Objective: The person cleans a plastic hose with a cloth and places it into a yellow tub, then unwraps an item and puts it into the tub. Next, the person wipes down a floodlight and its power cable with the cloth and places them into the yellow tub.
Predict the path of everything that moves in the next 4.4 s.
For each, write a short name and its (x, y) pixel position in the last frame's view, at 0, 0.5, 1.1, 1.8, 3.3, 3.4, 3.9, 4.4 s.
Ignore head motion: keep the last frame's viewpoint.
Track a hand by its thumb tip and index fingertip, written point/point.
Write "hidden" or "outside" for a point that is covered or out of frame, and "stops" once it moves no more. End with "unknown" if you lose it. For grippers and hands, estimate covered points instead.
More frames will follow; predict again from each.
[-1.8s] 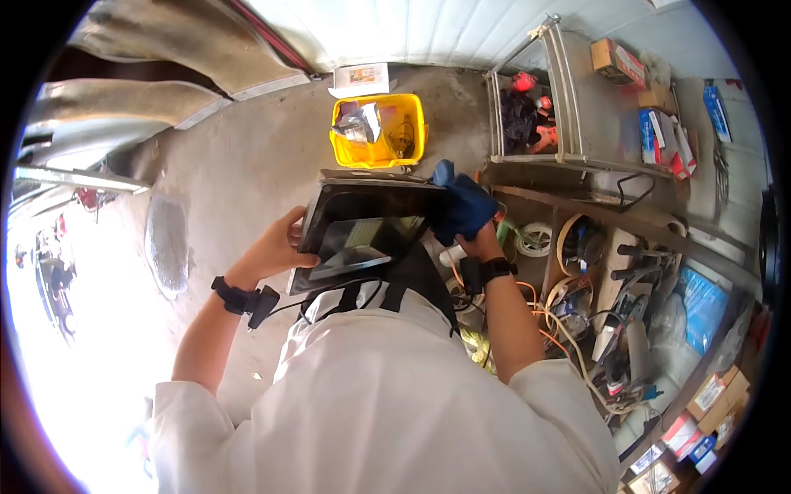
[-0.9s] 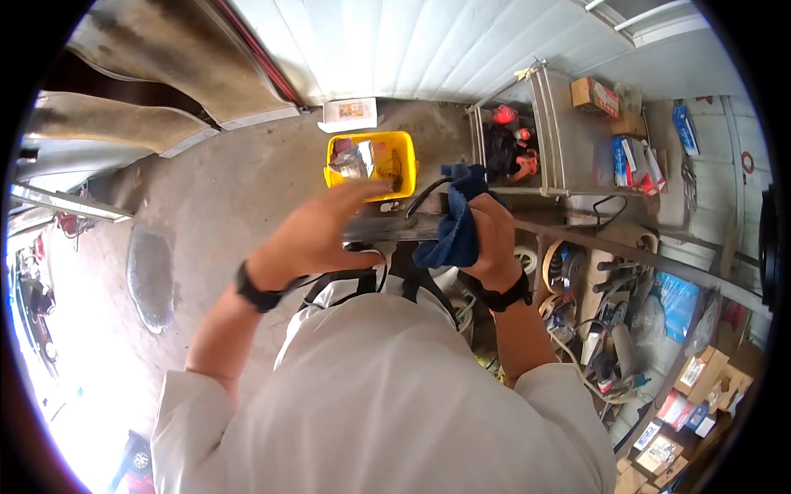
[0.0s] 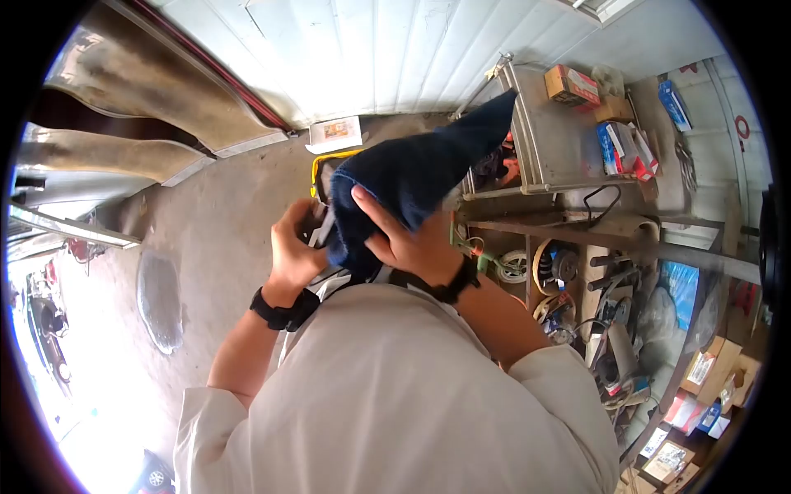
black LED floodlight: (325, 220) (335, 193) (278, 179) (266, 156) (328, 228) (331, 226) (340, 214) (316, 214)
dark blue cloth: (402, 179) (438, 155) (383, 177) (372, 173) (410, 211) (419, 209) (433, 193) (402, 213)
left hand: (347, 233)/(323, 210) (295, 226)/(277, 194) (228, 218)/(229, 189) (212, 192)/(222, 170) (260, 219)/(291, 210) (288, 226)/(305, 213) (295, 230)/(299, 198) (267, 239)/(269, 204)
right hand: (369, 231)/(350, 190) (427, 162)/(442, 125) (390, 192)/(373, 160) (347, 234)/(319, 215) (374, 248)/(359, 226) (382, 247)/(368, 224) (440, 178)/(408, 172) (438, 219)/(435, 208)

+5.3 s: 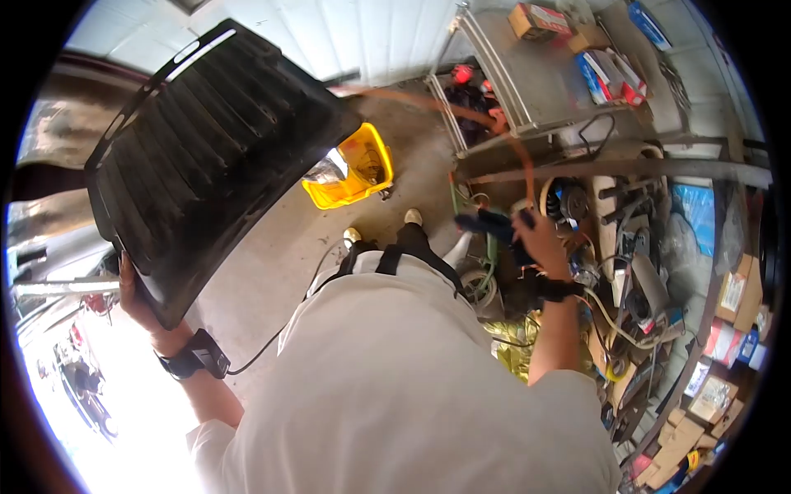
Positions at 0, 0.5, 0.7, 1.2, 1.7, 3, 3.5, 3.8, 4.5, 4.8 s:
black LED floodlight: (210, 158) (309, 142) (334, 129) (348, 149) (365, 152) (358, 158) (335, 144) (342, 147) (360, 146) (327, 145)
dark blue cloth: (497, 228) (704, 335) (711, 344) (615, 264) (424, 231) (460, 250) (532, 295) (549, 268) (527, 313) (477, 252)
orange power cable: (509, 138) (670, 174) (572, 136) (584, 223) (368, 178) (550, 265) (484, 233) (490, 239) (461, 242) (418, 224)
left hand: (119, 266)/(129, 237) (191, 196)/(213, 172) (211, 175)/(235, 152) (271, 195)/(268, 152) (318, 190)/(315, 155) (316, 164)/(313, 148) (279, 155)/(289, 145) (286, 158)/(288, 146) (314, 149)/(312, 136) (278, 159)/(279, 146)
right hand: (515, 217)/(516, 221) (750, 303)/(758, 297) unknown

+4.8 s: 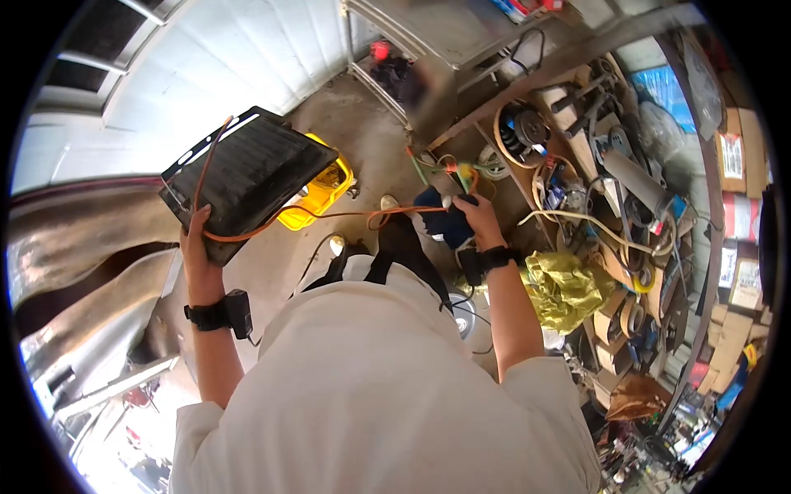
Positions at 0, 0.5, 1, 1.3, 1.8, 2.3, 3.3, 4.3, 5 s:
black LED floodlight: (245, 177) (168, 241) (153, 291) (173, 312) (188, 325) (211, 242) (306, 176) stops
dark blue cloth: (442, 215) (416, 179) (340, 141) (260, 151) (317, 166) (378, 176) (353, 171) (343, 170) (376, 149)
orange power cable: (340, 215) (270, 190) (235, 109) (166, 89) (245, 282) (304, 229) (307, 160) (302, 163) (300, 168)
left hand: (205, 209)/(206, 196) (135, 311)/(142, 291) (133, 387)/(138, 359) (159, 401)/(162, 369) (189, 395)/(190, 379) (201, 316)/(192, 313) (292, 208)/(280, 204) (302, 208)/(298, 209) (272, 180)/(280, 184)
right hand: (458, 199)/(457, 199) (433, 146)/(424, 153) (349, 123)/(339, 126) (268, 135)/(254, 131) (305, 139)/(301, 148) (362, 156)/(356, 158) (336, 158)/(338, 158) (333, 161)/(334, 164) (361, 131)/(364, 136)

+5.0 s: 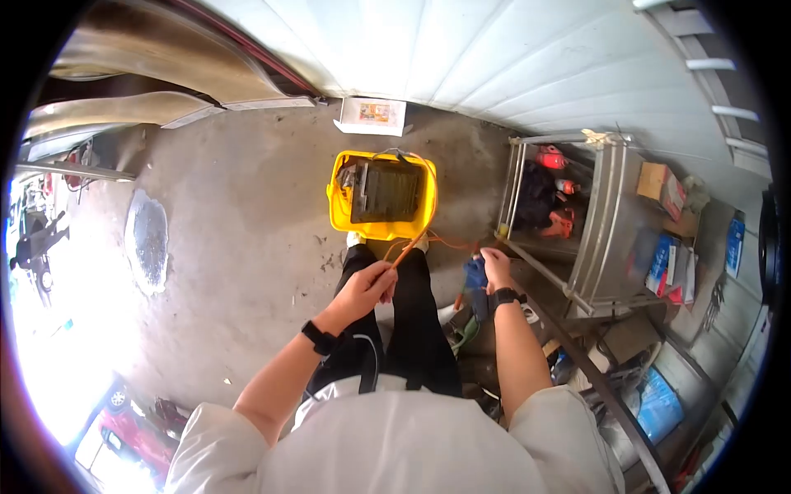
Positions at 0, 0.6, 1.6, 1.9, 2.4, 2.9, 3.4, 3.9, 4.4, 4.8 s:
dark blue cloth: (476, 277) (539, 289) (390, 239) (372, 305) (422, 346) (499, 349) (452, 397) (514, 341) (472, 426) (384, 332)
orange power cable: (414, 242) (381, 300) (386, 294) (342, 256) (398, 281) (384, 276) (430, 382) (325, 271) (330, 387) (191, 336)
left hand: (394, 273)/(395, 281) (383, 325)/(384, 319) (372, 338)/(375, 323) (345, 256)/(367, 261) (379, 227)/(385, 230) (252, 198)/(258, 201) (385, 386)/(376, 365) (143, 249)/(156, 250) (372, 441)/(398, 387) (94, 442)/(135, 438)
right hand: (483, 249)/(480, 252) (579, 286)/(546, 264) (395, 223)/(379, 234) (362, 311)/(363, 296) (417, 343)/(424, 320) (502, 350)/(501, 328) (465, 407)/(464, 373) (525, 318)/(536, 291) (481, 435)/(495, 389) (394, 315)/(391, 294)

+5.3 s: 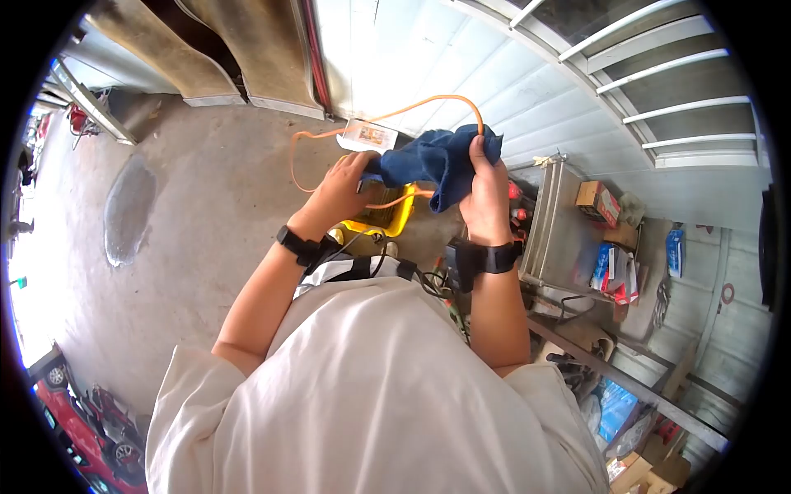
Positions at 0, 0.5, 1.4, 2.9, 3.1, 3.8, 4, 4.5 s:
dark blue cloth: (439, 163) (506, 158) (533, 132) (512, 201) (482, 199) (495, 211) (506, 205) (492, 217)
orange power cable: (408, 109) (394, 168) (456, 220) (424, 231) (402, 208) (423, 177) (466, 162) (502, 119)
left hand: (380, 178)/(374, 162) (306, 152)/(309, 153) (404, 206)/(423, 230) (358, 195)/(364, 197) (341, 180)/(349, 186) (328, 167)/(333, 154) (337, 179)/(353, 158) (481, 123)/(480, 71)
right hand: (483, 136)/(466, 137) (542, 156)/(543, 147) (570, 134)/(566, 135) (534, 203)/(533, 195) (523, 197)/(515, 189) (540, 198)/(523, 190) (556, 189)/(544, 181) (514, 194)/(493, 179)

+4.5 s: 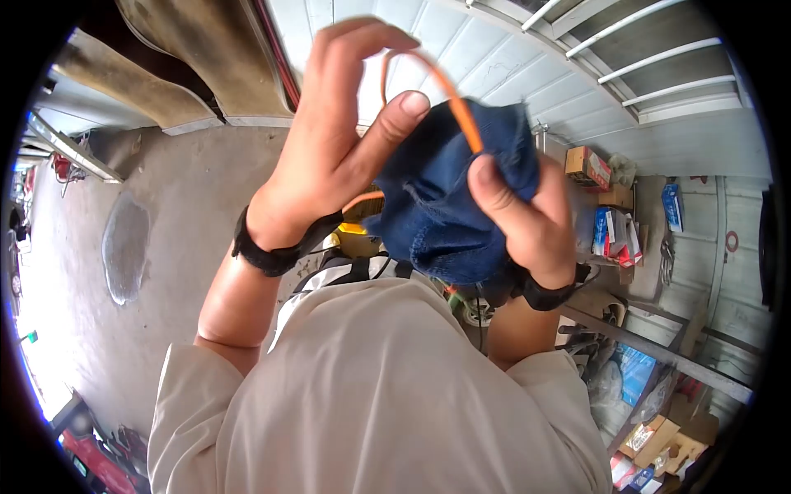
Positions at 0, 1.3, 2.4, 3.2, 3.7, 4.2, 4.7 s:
dark blue cloth: (455, 191) (479, 208) (443, 197) (479, 190) (462, 172) (425, 148) (459, 206)
orange power cable: (447, 89) (326, 141) (299, 188) (346, 164) (301, 126) (398, 195) (397, 160)
left hand: (425, 97)/(416, 46) (136, 207)/(146, 195) (182, 179)/(194, 173) (308, 123)/(321, 127) (309, 140)/(318, 129) (389, 202)/(401, 193) (337, 176)/(333, 157)
right hand: (471, 162)/(452, 153) (487, 202)/(492, 190) (449, 203)/(445, 187) (461, 190)/(482, 159) (474, 175)/(480, 164) (422, 195)/(421, 156) (473, 171)/(486, 175)

